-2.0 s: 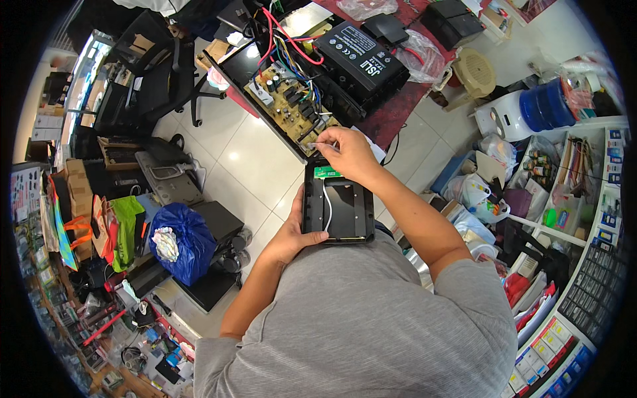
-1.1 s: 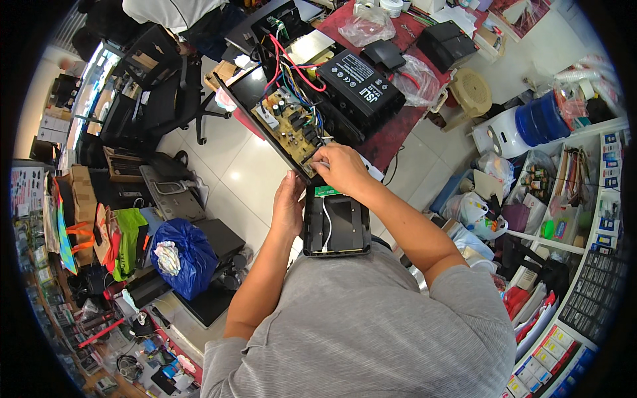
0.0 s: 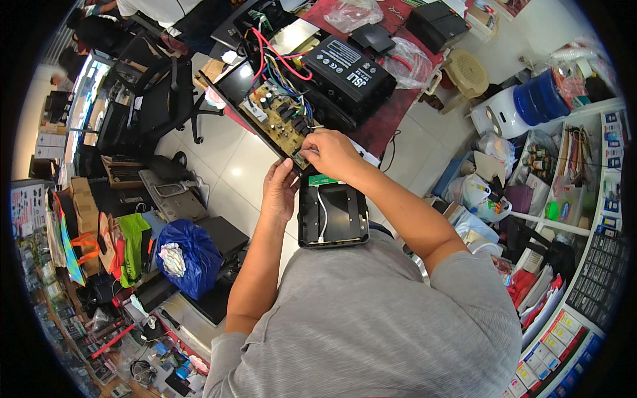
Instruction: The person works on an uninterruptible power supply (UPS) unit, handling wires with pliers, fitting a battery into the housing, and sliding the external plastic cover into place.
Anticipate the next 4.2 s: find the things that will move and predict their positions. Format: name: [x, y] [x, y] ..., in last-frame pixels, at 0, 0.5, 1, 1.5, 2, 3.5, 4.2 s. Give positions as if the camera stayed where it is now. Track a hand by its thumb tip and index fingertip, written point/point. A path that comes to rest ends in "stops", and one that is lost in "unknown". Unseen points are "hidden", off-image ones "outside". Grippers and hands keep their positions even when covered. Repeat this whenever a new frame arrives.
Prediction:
white ribbon cable with connector: [312, 151] hidden hidden hidden [330, 164] hidden hidden
left hand: [288, 159]/[291, 156] [282, 160]/[291, 158] [286, 159]/[289, 157] [284, 160]/[290, 157] [286, 159]/[292, 157] [285, 160]/[290, 156] [281, 162]/[277, 160]
right hand: [304, 154]/[309, 150] [301, 156]/[304, 151] [302, 156]/[305, 153] [302, 156]/[307, 153] [305, 156]/[308, 152] [304, 157]/[308, 152] [323, 159]/[319, 157]

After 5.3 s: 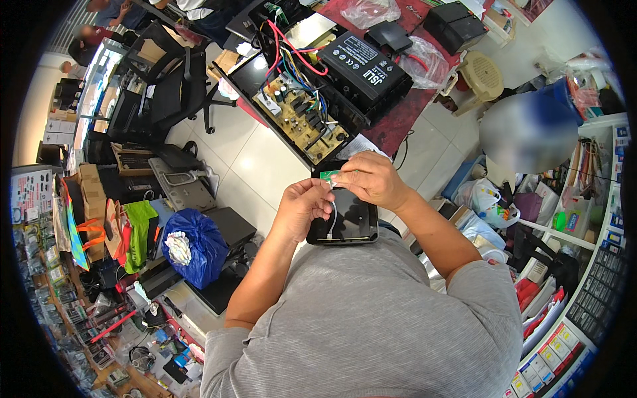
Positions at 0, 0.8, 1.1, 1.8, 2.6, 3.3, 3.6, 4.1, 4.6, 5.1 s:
black UPS front panel: [343, 211] [333, 216] [346, 208] [316, 203] [292, 182] [287, 180] stops
white ribbon cable with connector: [332, 181] [346, 157] [346, 141] [328, 151] [330, 163] [326, 165] stops
left hand: [325, 184]/[327, 187] [317, 184]/[313, 180] [323, 191]/[325, 188] [309, 207]/[322, 206] [307, 193]/[320, 174] [305, 197]/[317, 178] [304, 198]/[318, 177] [304, 197]/[316, 177] [302, 196]/[316, 177] [299, 194]/[317, 175]
right hand: [339, 183]/[338, 179] [340, 157]/[344, 156] [337, 144]/[343, 142] [326, 152]/[330, 152] [327, 164]/[330, 162] [324, 170]/[328, 166] [323, 170]/[328, 166] [322, 169]/[327, 165] stops

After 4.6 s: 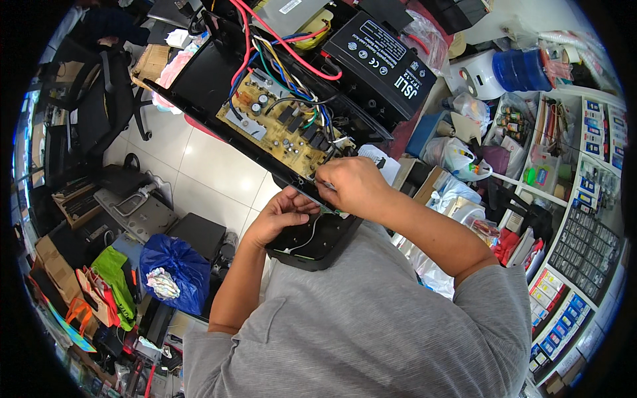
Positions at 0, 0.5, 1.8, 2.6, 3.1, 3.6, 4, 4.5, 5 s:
black UPS front panel: [314, 238] [315, 239] [378, 268] [408, 225] [397, 211] [374, 190] stops
white ribbon cable with connector: [326, 184] [328, 183] [348, 171] hidden hidden hidden hidden hidden hidden
left hand: [305, 220]/[313, 192] [302, 220]/[314, 190] [281, 186]/[317, 171] [354, 197]/[305, 179] [346, 185]/[298, 175] [339, 184]/[302, 173] [316, 202]/[282, 190] [249, 223]/[233, 213] [189, 178]/[183, 163]
right hand: [324, 187]/[325, 181] [324, 185]/[325, 178] [378, 189]/[368, 175] [374, 127]/[360, 123] [373, 126]/[365, 111] [369, 136]/[367, 118] [397, 141]/[398, 125] [384, 163]/[388, 164] [335, 180]/[338, 180]

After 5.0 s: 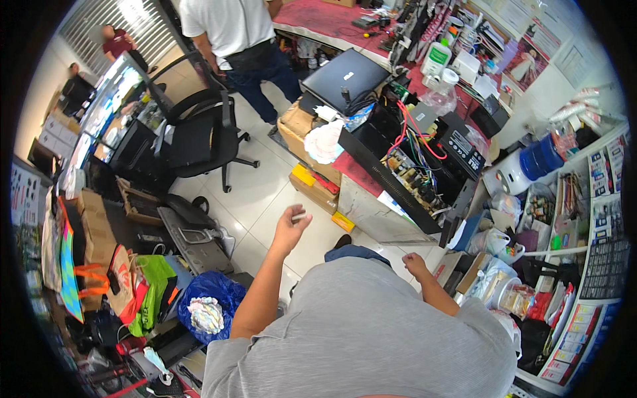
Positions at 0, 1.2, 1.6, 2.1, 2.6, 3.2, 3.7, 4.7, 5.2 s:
left hand: [311, 215]/[302, 205] [375, 108]/[377, 104] [372, 108]/[382, 104] [373, 110]/[382, 105] [339, 113]/[345, 109] [308, 121]/[309, 120] [323, 125]/[320, 113] [440, 244]/[441, 211] [449, 224]/[442, 200]
right hand: [402, 258]/[403, 260] [360, 257]/[361, 260] [353, 262]/[355, 267] [358, 285]/[358, 287] [493, 248]/[494, 246] [473, 221]/[477, 217] [450, 237]/[454, 232] [451, 226]/[446, 225] [448, 223]/[443, 222]

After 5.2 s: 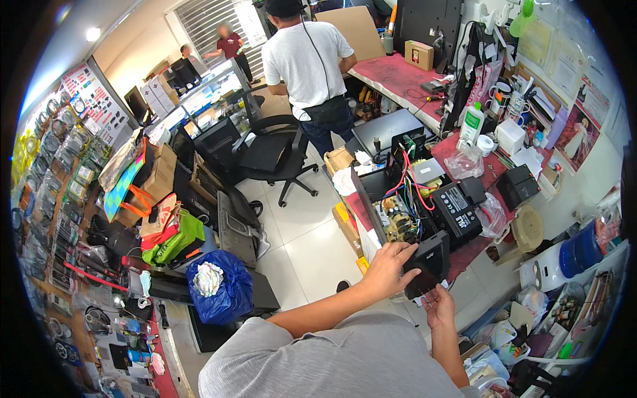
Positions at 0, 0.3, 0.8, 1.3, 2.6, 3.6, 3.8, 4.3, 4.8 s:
black UPS front panel: [428, 265] [433, 268] [429, 290] [414, 279] [414, 264] [422, 263] [425, 265] [437, 261] [441, 262]
left hand: [417, 271]/[415, 245] [420, 277]/[423, 255] [401, 318]/[409, 307] [375, 305]/[372, 292] [391, 285]/[411, 288] [396, 278]/[399, 281] [389, 276]/[397, 283] [393, 267]/[406, 271] [388, 260]/[414, 271]
right hand: [438, 285]/[435, 284] [439, 286]/[436, 285] [460, 285]/[440, 277] [458, 269]/[447, 268] [421, 252]/[440, 230] [412, 279]/[434, 244] [422, 278]/[443, 248] [432, 274]/[456, 245] [429, 274]/[454, 246]

